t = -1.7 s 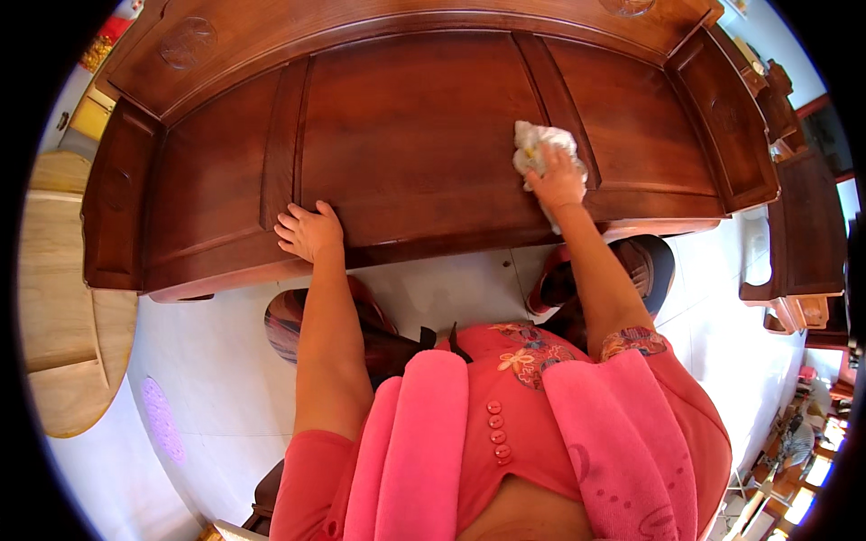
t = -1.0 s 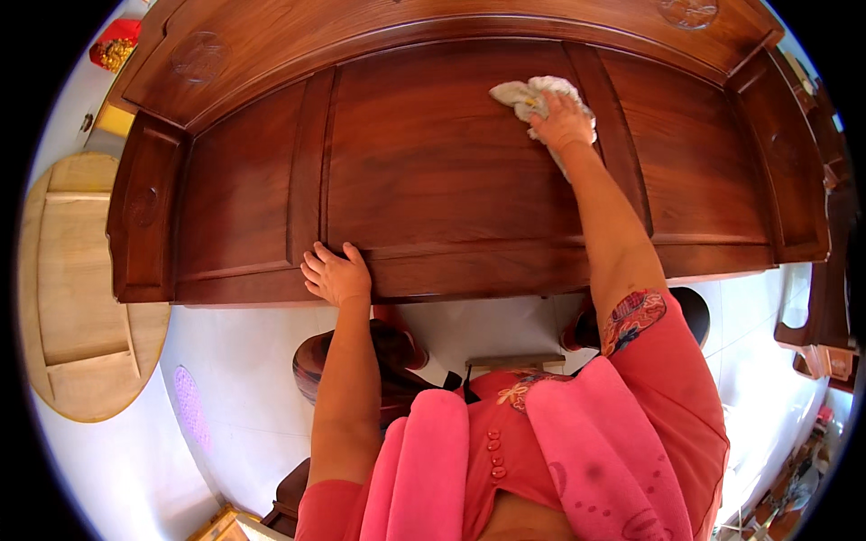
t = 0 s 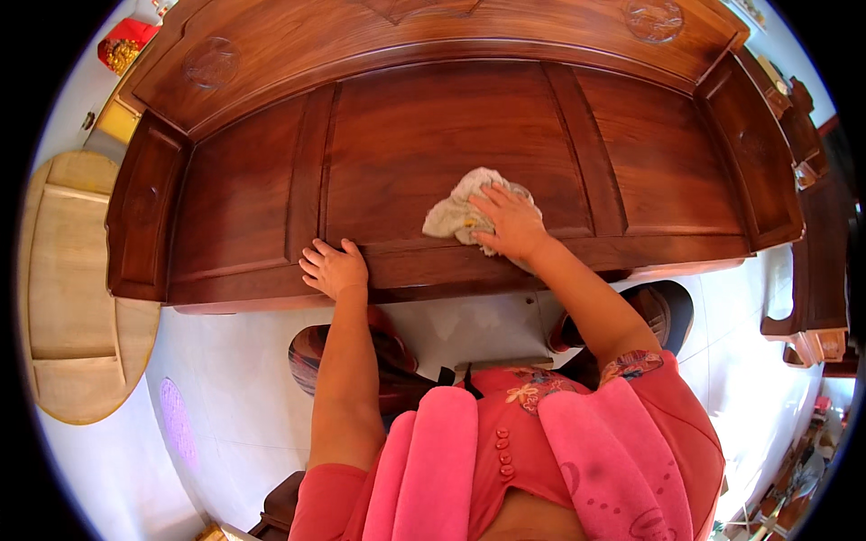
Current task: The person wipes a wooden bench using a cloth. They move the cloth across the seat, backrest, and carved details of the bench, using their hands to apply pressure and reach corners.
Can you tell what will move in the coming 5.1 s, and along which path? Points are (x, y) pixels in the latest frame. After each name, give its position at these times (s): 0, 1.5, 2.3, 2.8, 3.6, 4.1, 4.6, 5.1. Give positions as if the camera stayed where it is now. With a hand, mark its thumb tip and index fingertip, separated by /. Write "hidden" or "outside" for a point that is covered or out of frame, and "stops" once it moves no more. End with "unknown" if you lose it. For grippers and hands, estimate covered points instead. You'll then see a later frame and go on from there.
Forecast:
white cleaning cloth: (476, 210) (412, 213) (361, 167) (374, 250) (330, 180) (361, 255) (524, 180) (492, 108)
left hand: (343, 241)/(313, 241) (346, 240)/(316, 240) (348, 241)/(317, 243) (327, 246)/(305, 242) (333, 250)/(306, 246) (312, 266)/(292, 261) (359, 237)/(326, 239) (362, 245)/(332, 244)
right hand: (477, 233)/(474, 196) (420, 235)/(408, 194) (364, 185)/(355, 155) (380, 278)/(356, 247) (330, 200)/(330, 173) (365, 281)/(344, 254) (523, 197)/(530, 162) (478, 117)/(499, 95)

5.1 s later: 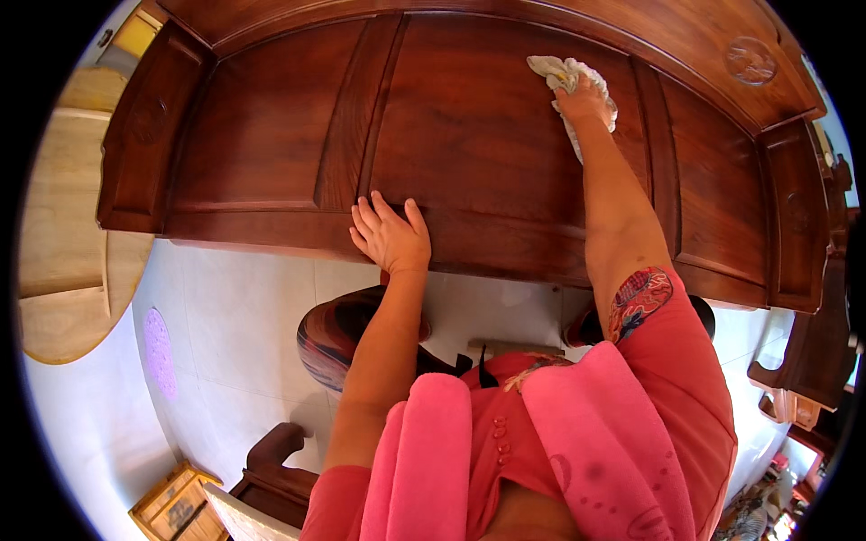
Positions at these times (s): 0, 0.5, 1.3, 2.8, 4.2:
white cleaning cloth: (574, 87) (489, 191) (621, 81) (634, 85) (596, 74)
right hand: (558, 91)/(583, 75) (490, 219)/(494, 175) (616, 83)/(634, 75) (625, 86)/(644, 77) (590, 77)/(607, 63)

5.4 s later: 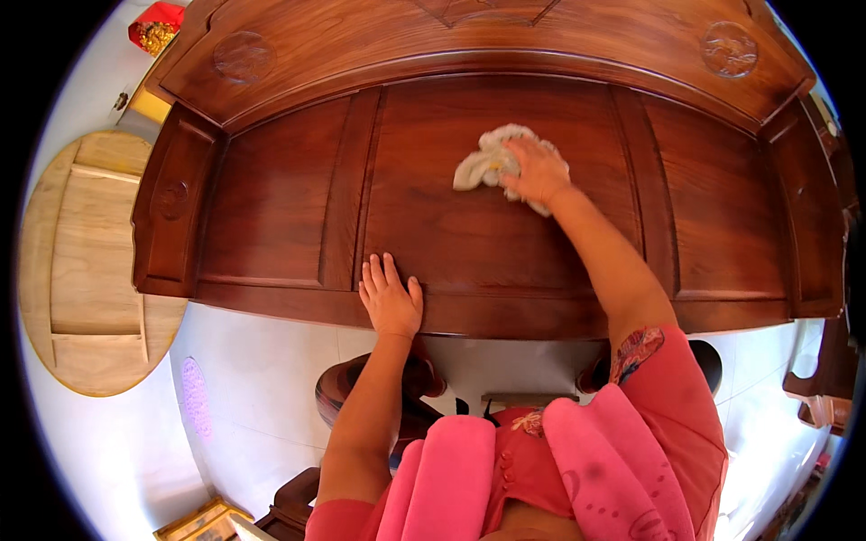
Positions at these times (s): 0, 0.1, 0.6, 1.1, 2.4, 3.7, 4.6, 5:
white cleaning cloth: (503, 164) (502, 130) (500, 95) (453, 251) (382, 132) (494, 100) (582, 217) (609, 131)
left hand: (409, 278)/(384, 255) (410, 281)/(384, 257) (415, 285)/(387, 260) (415, 273)/(386, 251) (424, 287)/(383, 265) (418, 282)/(377, 264) (408, 268)/(369, 252) (402, 277)/(367, 260)
right hand: (504, 178)/(506, 142) (499, 142)/(506, 112) (491, 108)/(503, 81) (463, 275)/(447, 233) (380, 147)/(385, 122) (486, 109)/(500, 87) (578, 234)/(589, 197) (604, 135)/(620, 114)

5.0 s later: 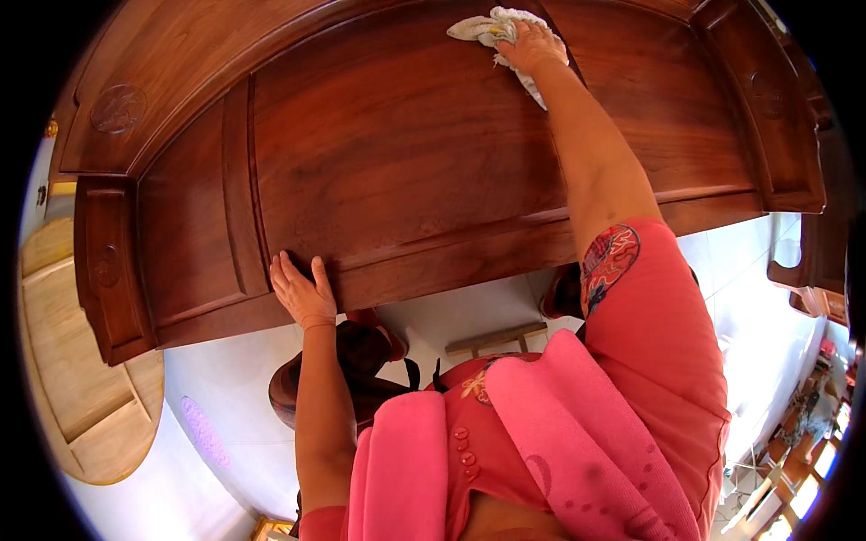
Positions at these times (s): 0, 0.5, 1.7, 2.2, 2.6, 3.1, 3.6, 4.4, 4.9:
white cleaning cloth: (507, 38) (593, 130) (582, 86) (526, 185) (334, 254) (474, 238) (412, 226) (324, 287) (450, 241)
left hand: (316, 256)/(281, 250) (318, 245)/(282, 241) (320, 247)/(282, 243) (323, 237)/(286, 232) (269, 271)/(255, 262) (315, 287)/(313, 270) (419, 337)/(404, 322) (347, 298)/(332, 282) (376, 307)/(362, 288)
right hand: (501, 43)/(517, 18) (586, 142)/(604, 110) (572, 91)/(592, 65) (525, 209)/(533, 166) (346, 283)/(319, 248) (503, 255)/(470, 221) (444, 259)/(410, 233) (363, 291)/(322, 277) (470, 259)/(432, 230)

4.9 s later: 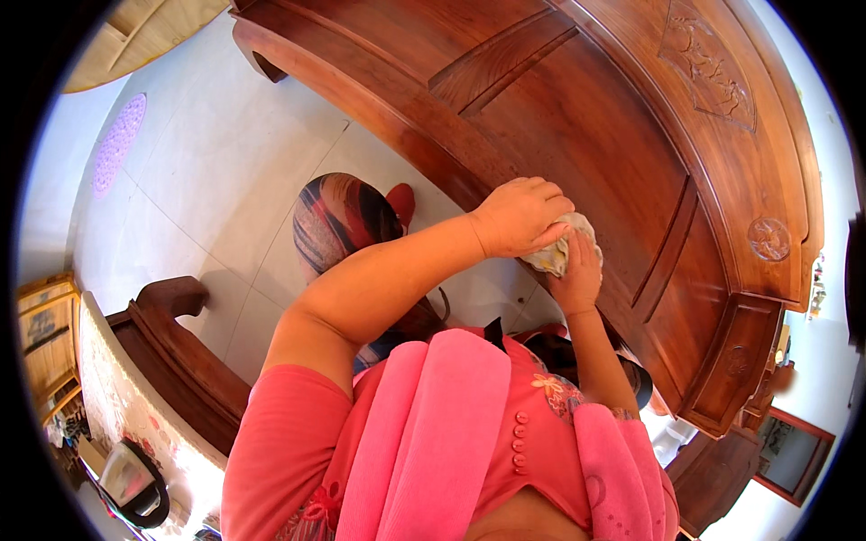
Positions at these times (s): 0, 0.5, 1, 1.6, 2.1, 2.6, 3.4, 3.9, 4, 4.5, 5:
white cleaning cloth: (563, 245) (436, 131) (530, 217) (546, 165) (423, 142) (385, 127) (399, 159) (395, 155) (368, 135) (410, 170) (466, 224)
left hand: (563, 227)/(567, 209) (556, 194)/(555, 176) (512, 141)/(507, 133) (553, 189)/(536, 150) (419, 145)/(412, 130) (393, 125)/(375, 124) (413, 150)/(400, 150) (404, 144)/(398, 143) (383, 123)/(375, 126) (428, 165)/(404, 163) (459, 199)/(461, 194)
right hand: (552, 266)/(570, 228) (443, 162)/(446, 116) (539, 232)/(552, 198) (535, 191)/(544, 160) (548, 192)/(570, 169) (542, 203)/(563, 179) stops

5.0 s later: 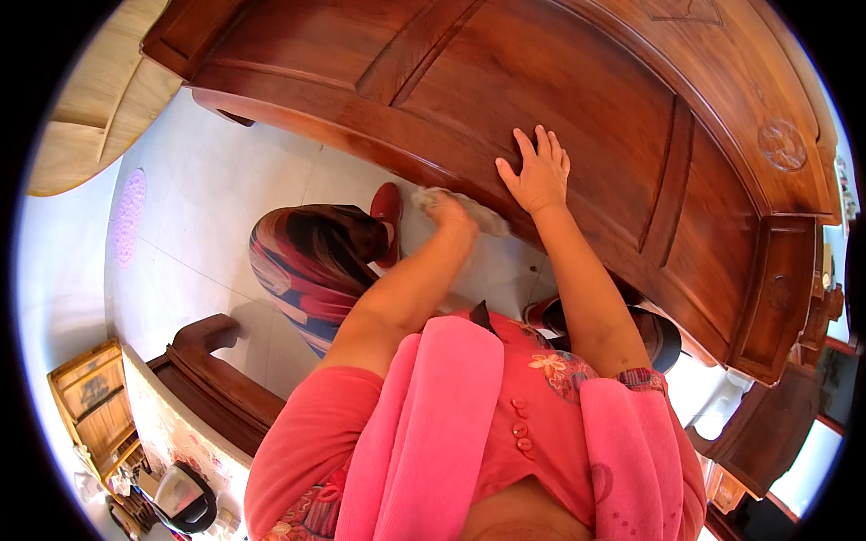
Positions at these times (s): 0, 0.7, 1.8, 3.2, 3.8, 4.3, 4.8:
white cleaning cloth: (451, 207) (316, 143) (361, 97) (451, 28) (406, 99) (405, 103) (559, 193)
left hand: (435, 184)/(440, 179) (332, 131)/(320, 135) (390, 111)/(376, 88) (469, 43)/(471, 28) (420, 122)/(424, 97) (421, 126)/(427, 106) (552, 222)/(568, 209)

